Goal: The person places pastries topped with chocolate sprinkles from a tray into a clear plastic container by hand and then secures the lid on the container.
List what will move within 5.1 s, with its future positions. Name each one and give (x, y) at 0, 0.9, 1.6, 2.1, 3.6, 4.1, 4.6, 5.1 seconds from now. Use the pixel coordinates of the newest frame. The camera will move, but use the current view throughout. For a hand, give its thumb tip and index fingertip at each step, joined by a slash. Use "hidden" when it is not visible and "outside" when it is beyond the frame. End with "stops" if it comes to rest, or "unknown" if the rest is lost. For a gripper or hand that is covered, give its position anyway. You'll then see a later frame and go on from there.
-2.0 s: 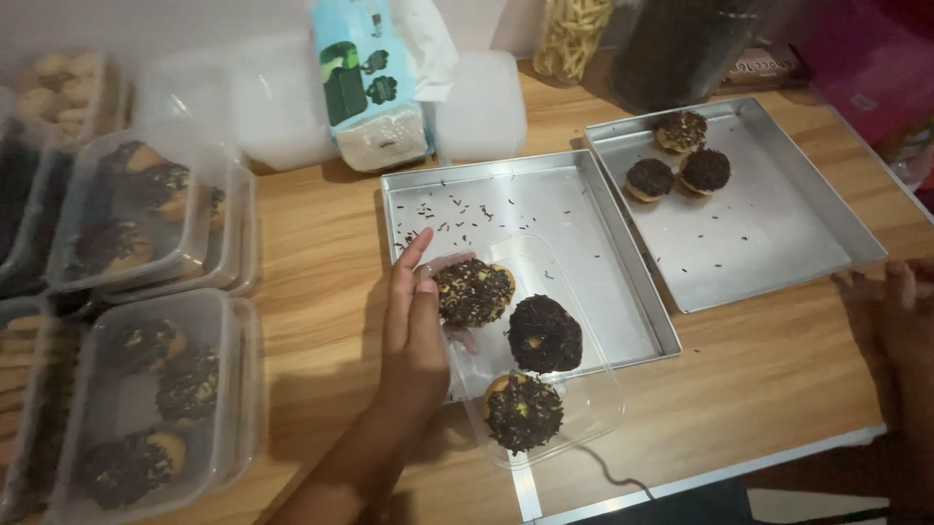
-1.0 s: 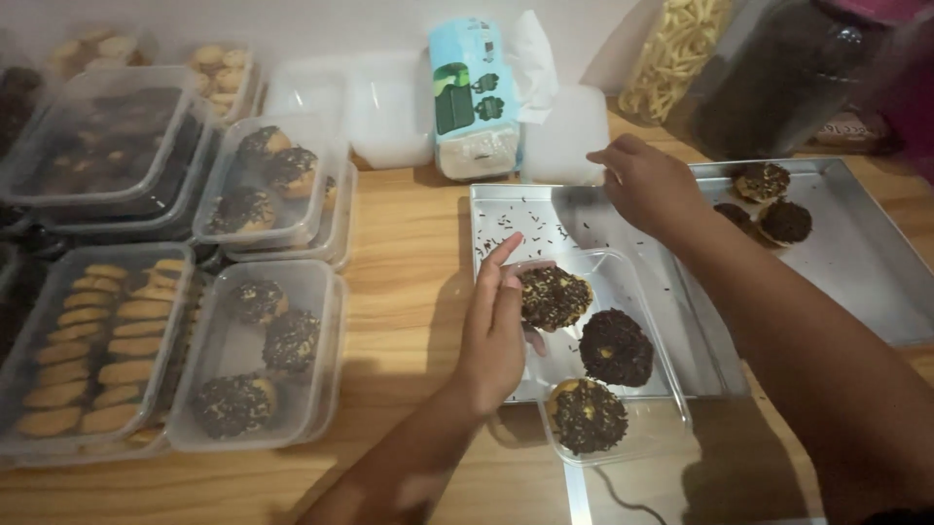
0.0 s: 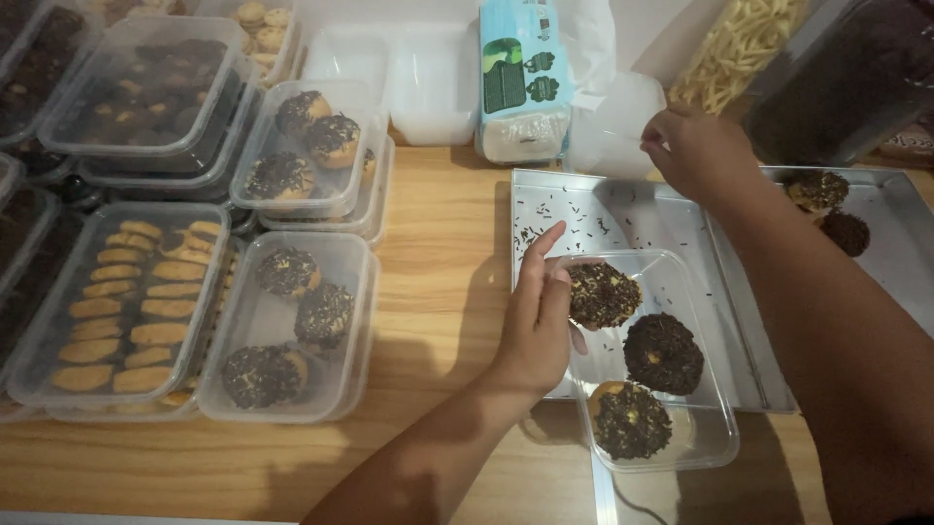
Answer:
clear plastic container with three pastries: (642, 359) (612, 311) (587, 303) (587, 293) (587, 296) (591, 298) (601, 303) (610, 299)
clear plastic lid: (619, 125) (780, 149) (598, 283) (592, 284) (589, 288) (593, 289) (605, 295) (613, 292)
left hand: (557, 276)/(558, 229) (517, 249)/(538, 214) (488, 239)/(506, 216) (487, 237)/(499, 209) (471, 233)/(518, 212) (496, 238)/(518, 204) (503, 242)/(532, 211) (528, 238)/(532, 196)
right hand: (652, 146)/(650, 137) (804, 248)/(820, 247) (668, 353)/(694, 355) (643, 383)/(669, 358) (650, 367)/(649, 354) (646, 368)/(655, 357) (647, 357)/(671, 349) (675, 348)/(672, 347)

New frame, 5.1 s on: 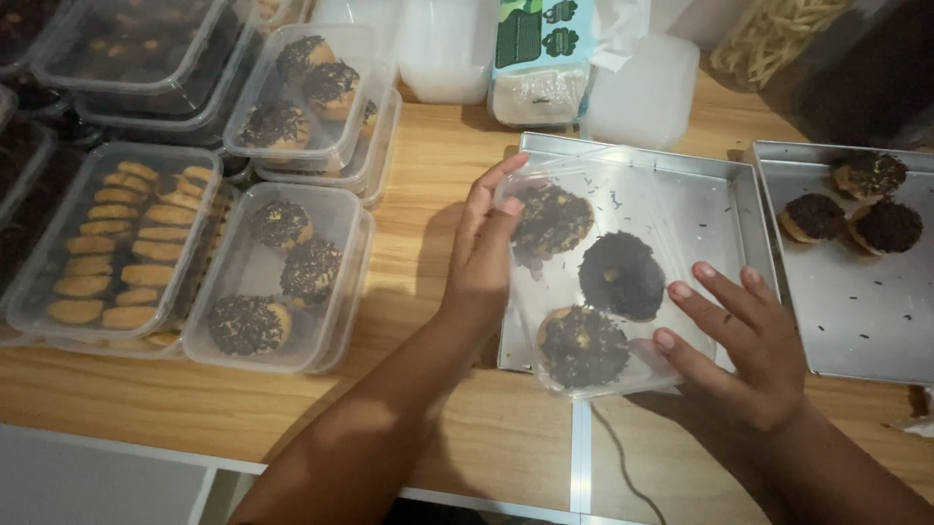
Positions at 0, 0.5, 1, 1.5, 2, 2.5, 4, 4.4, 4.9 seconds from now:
clear plastic container with three pastries: (598, 277) (667, 225) (656, 234) (688, 279) (720, 328) (648, 386) (633, 424) (616, 450) (624, 393)
clear plastic lid: (603, 270) (669, 218) (658, 228) (691, 276) (723, 329) (649, 386) (634, 421) (617, 448) (627, 390)
left hand: (513, 204)/(525, 159) (611, 275)/(581, 305) (597, 278)/(564, 311) (615, 330)/(568, 352) (634, 381)/(576, 410) (596, 269)/(595, 280) (588, 288)/(570, 329) (599, 370)/(573, 404) (544, 263)/(539, 308)
right hand: (666, 335)/(661, 333) (681, 308)/(701, 303) (676, 314)/(699, 303) (744, 293)/(775, 275) (756, 273)/(824, 266) (697, 328)/(735, 314) (670, 355)/(735, 399) (684, 428)/(715, 445) (724, 431)/(766, 427)

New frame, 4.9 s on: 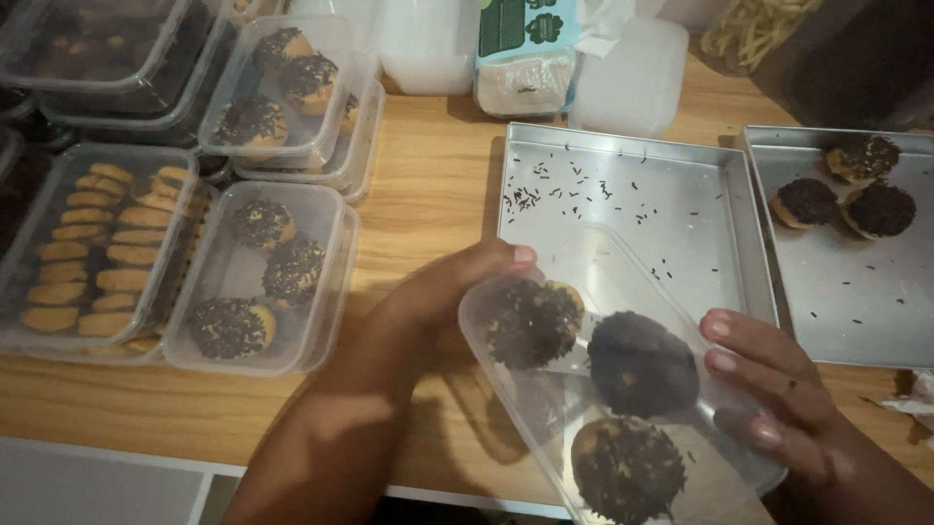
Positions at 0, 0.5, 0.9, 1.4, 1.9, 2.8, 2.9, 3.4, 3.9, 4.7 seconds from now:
clear plastic container with three pastries: (613, 386) (617, 373) (631, 406) (657, 292) (655, 259) (233, 299) (175, 319) (190, 336) (269, 294) (269, 294)
clear plastic lid: (616, 384) (620, 370) (634, 403) (660, 289) (657, 257) (231, 294) (172, 314) (187, 330) (266, 290) (266, 290)
left hand: (526, 257)/(523, 303) (522, 236)/(537, 282) (547, 282)/(530, 318) (587, 346)/(580, 366) (581, 312)/(554, 329) (135, 296)/(234, 257) (82, 325)/(189, 308) (99, 335)/(178, 316) (147, 343)/(137, 347) (433, 63)/(423, 45)
right hand: (714, 422)/(754, 418) (734, 426)/(742, 398) (738, 447)/(734, 405) (704, 338)/(734, 320) (680, 330)/(744, 348) (743, 284)/(763, 339) (738, 289)/(757, 346) (718, 293)/(744, 341) (711, 297)/(743, 349) (702, 303)/(737, 344)

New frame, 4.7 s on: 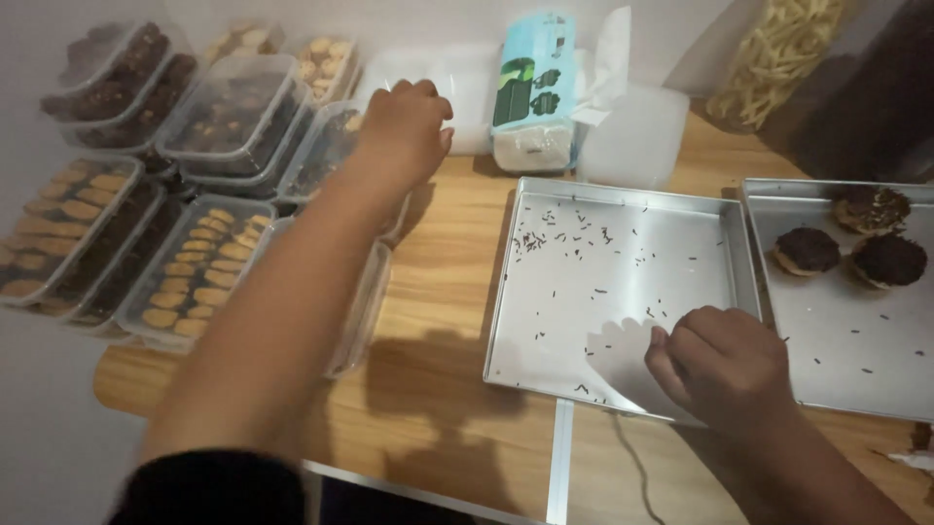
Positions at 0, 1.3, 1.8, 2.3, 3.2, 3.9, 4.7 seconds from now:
clear plastic container: (455, 95) (464, 95) (467, 67) (590, 123) (608, 286) (615, 372) (616, 311)
left hand: (451, 131)/(445, 118) (431, 104)/(451, 86) (436, 43)/(446, 29) (551, 143)/(545, 122) (551, 352)/(497, 301) (534, 427)/(520, 332) (563, 411)/(546, 236)
right hand: (660, 325)/(691, 362) (647, 324)/(681, 357) (653, 322)/(681, 351) (675, 293)/(698, 332) (789, 285)/(781, 316) (679, 325)/(688, 338) (676, 310)/(708, 343)

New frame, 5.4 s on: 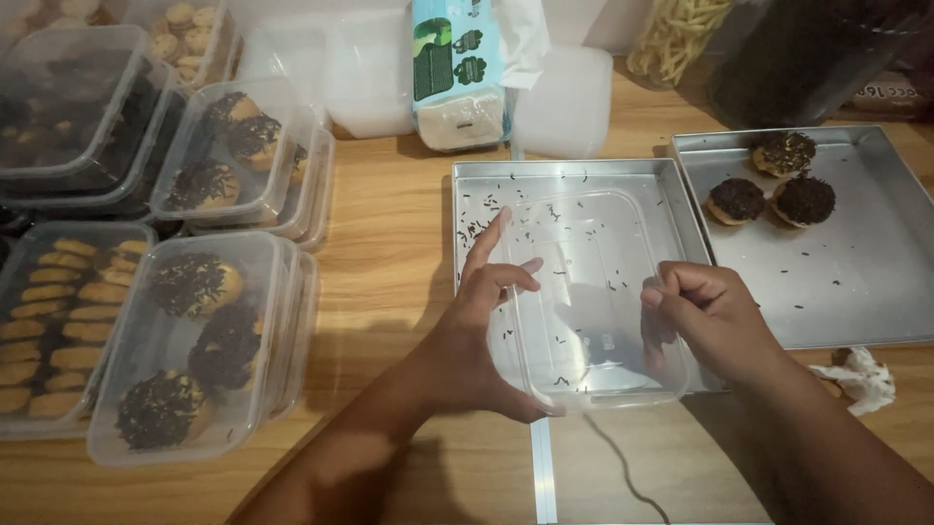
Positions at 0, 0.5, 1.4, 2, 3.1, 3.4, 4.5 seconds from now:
small chocolate sprinkle pastry: (736, 201) (736, 201) (735, 202) (746, 193) (572, 346) (570, 350) (571, 361)
right hand: (641, 292)/(681, 327) (840, 183)/(860, 237) (732, 234)/(774, 121) (718, 219)/(776, 114) (581, 395)/(541, 259) (587, 399)/(533, 266) (916, 181)/(902, 208)

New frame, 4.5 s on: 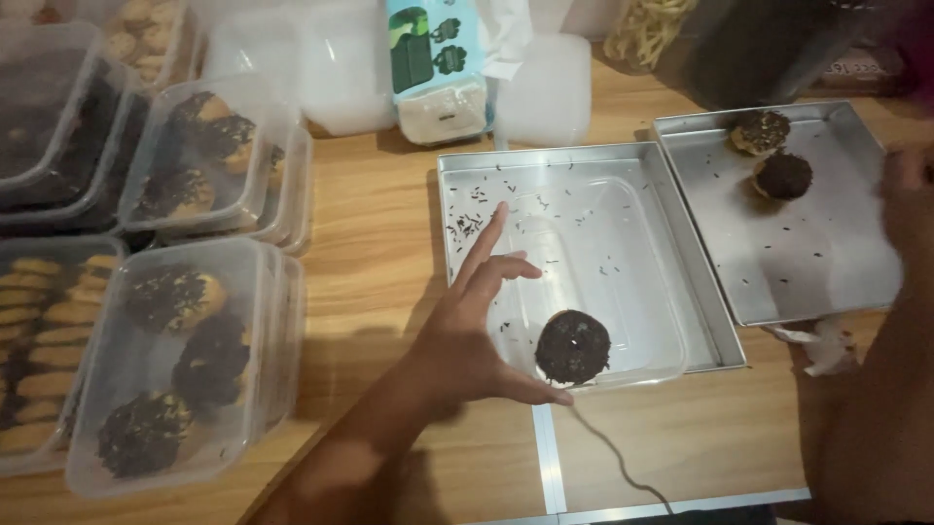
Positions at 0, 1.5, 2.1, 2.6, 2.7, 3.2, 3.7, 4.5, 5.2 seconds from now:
clear plastic container: (595, 284) (594, 284) (594, 280) (593, 280) (592, 281) (588, 281) (580, 289) (582, 295) (584, 299)
chocolate sprinkle pastry: (782, 178) (779, 178) (779, 177) (779, 177) (778, 178) (771, 165) (772, 149) (603, 284) (597, 291)
left hand: (559, 407)/(537, 285) (563, 406)/(539, 285) (563, 404)/(537, 287) (561, 402)/(537, 284) (560, 404)/(535, 282) (558, 410)/(534, 283) (552, 415)/(529, 289) (548, 425)/(529, 295) (552, 424)/(530, 295)
right hand: (884, 152)/(872, 179) (762, 202)/(867, 123) (926, 132)/(882, 105) (755, 179)/(895, 118) (762, 168)/(894, 116) (731, 159)/(865, 89) (736, 166)/(823, 26) (611, 333)/(595, 178) (838, 104)/(847, 119)

